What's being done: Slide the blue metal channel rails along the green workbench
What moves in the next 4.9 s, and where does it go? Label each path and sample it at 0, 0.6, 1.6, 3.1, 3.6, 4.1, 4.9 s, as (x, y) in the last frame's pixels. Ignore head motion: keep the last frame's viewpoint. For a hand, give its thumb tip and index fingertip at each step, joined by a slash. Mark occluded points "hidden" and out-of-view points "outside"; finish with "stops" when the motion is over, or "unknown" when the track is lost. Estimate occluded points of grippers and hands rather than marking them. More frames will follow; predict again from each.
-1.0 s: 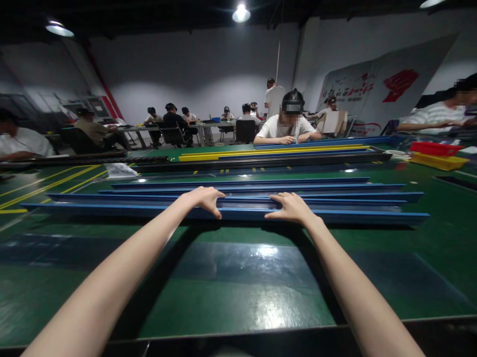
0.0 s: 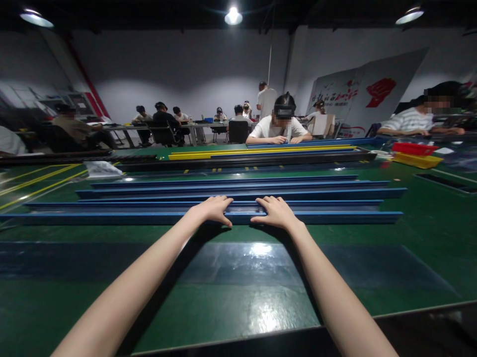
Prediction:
blue metal channel rail: (212, 212) (202, 213) (189, 213) (177, 212) (172, 213) (170, 213) (157, 212)
left hand: (230, 227)/(233, 200) (255, 218)/(246, 201) (240, 218)/(237, 198) (222, 220)/(226, 198) (238, 222)/(241, 198) (245, 223)/(246, 200) (224, 221)/(229, 200)
right hand: (252, 220)/(255, 201) (266, 216)/(267, 200) (271, 215)/(276, 202) (270, 216)/(273, 198) (263, 217)/(267, 202) (257, 219)/(261, 203) (268, 216)/(270, 203)

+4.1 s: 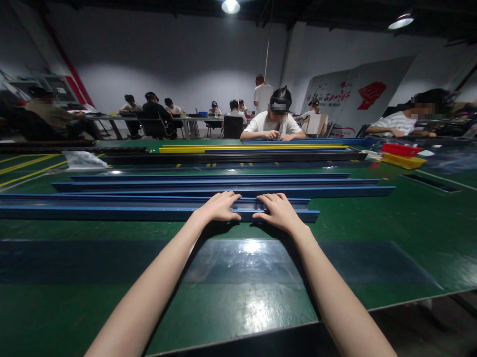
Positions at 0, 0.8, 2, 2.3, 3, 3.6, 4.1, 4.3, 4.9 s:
blue metal channel rail: (160, 208) (146, 207) (134, 208) stops
left hand: (241, 219)/(242, 196) (218, 217)/(224, 195) (250, 214)/(242, 195) (250, 214)/(242, 195) (249, 212)/(241, 194) (249, 212)/(242, 194) (249, 213)/(242, 194) (249, 212)/(242, 194) (247, 209)/(244, 197)
right hand: (253, 215)/(257, 199) (264, 213)/(266, 199) (256, 212)/(258, 197) stops

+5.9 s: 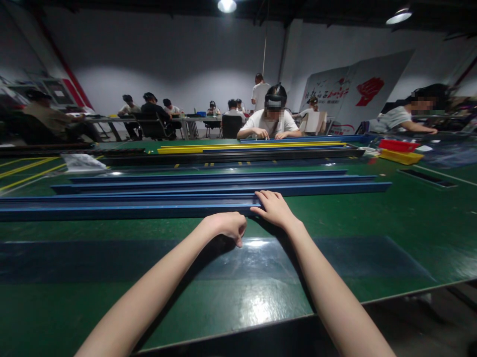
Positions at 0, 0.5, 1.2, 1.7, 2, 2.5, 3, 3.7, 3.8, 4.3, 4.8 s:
long clear plastic film strip: (212, 260) (213, 259) (194, 204) (181, 200) (176, 201) (164, 208) (154, 208) (146, 210) (145, 210) (140, 210) (138, 209)
left hand: (238, 247)/(239, 241) (239, 241)/(238, 239) (235, 201)/(234, 204) (230, 189)/(229, 191) (235, 191)/(232, 195) (243, 204)/(239, 205) (241, 216)/(244, 203) stops
right hand: (251, 208)/(255, 193) (252, 208)/(255, 193) (256, 195)/(253, 191) (244, 209)/(242, 196) (247, 205)/(245, 193) (256, 197)/(259, 191) (266, 194)/(268, 192) (250, 200)/(254, 199) (254, 197)/(257, 198) (264, 196)/(269, 197) (264, 193)/(268, 197)

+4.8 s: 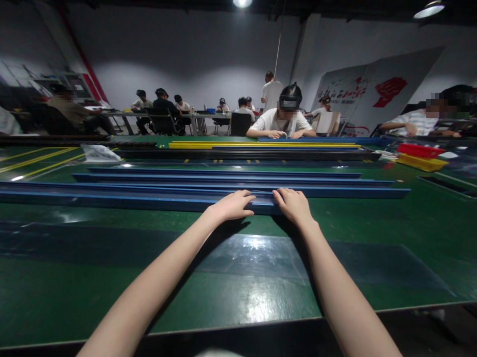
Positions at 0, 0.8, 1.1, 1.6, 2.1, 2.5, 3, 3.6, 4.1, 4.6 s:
left hand: (252, 213)/(256, 199) (246, 207)/(255, 200) stops
right hand: (274, 193)/(277, 197) (273, 195)/(273, 194) (265, 198)/(267, 198) (267, 195)/(273, 202) (271, 194)/(276, 200) (279, 190)/(283, 199) (278, 199)/(273, 197) (285, 196)/(280, 194) (284, 197)/(281, 196) (273, 200)/(268, 198)

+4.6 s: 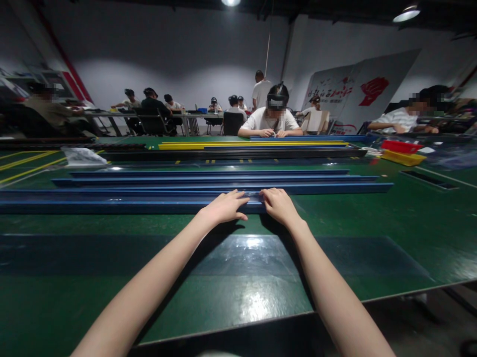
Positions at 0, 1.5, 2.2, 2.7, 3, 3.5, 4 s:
left hand: (247, 220)/(249, 201) (244, 217)/(246, 203) (241, 212)/(240, 201) (245, 219)/(251, 202) (242, 215)/(245, 204) (230, 205)/(234, 204) (240, 214)/(249, 203)
right hand: (264, 198)/(260, 197) (273, 195)/(268, 193) (275, 195)/(270, 193) (267, 199)/(259, 196) (269, 196)/(264, 194) (277, 194)/(273, 193) (269, 197)/(263, 195)

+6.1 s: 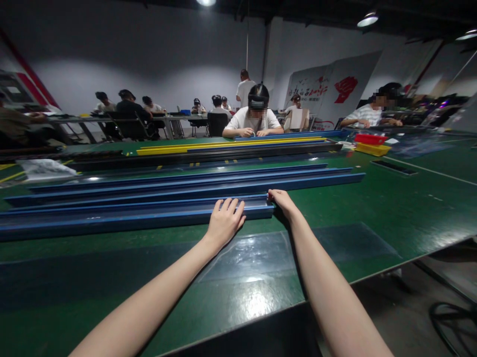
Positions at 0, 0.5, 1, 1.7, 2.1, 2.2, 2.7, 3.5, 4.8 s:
right hand: (269, 191)/(267, 198) (269, 192)/(268, 199) (276, 191)/(273, 196) (269, 194)/(270, 200) (267, 197)/(269, 202) (267, 198)/(269, 202) (268, 201)/(269, 204) (267, 203)/(270, 207) (267, 205)/(270, 209)

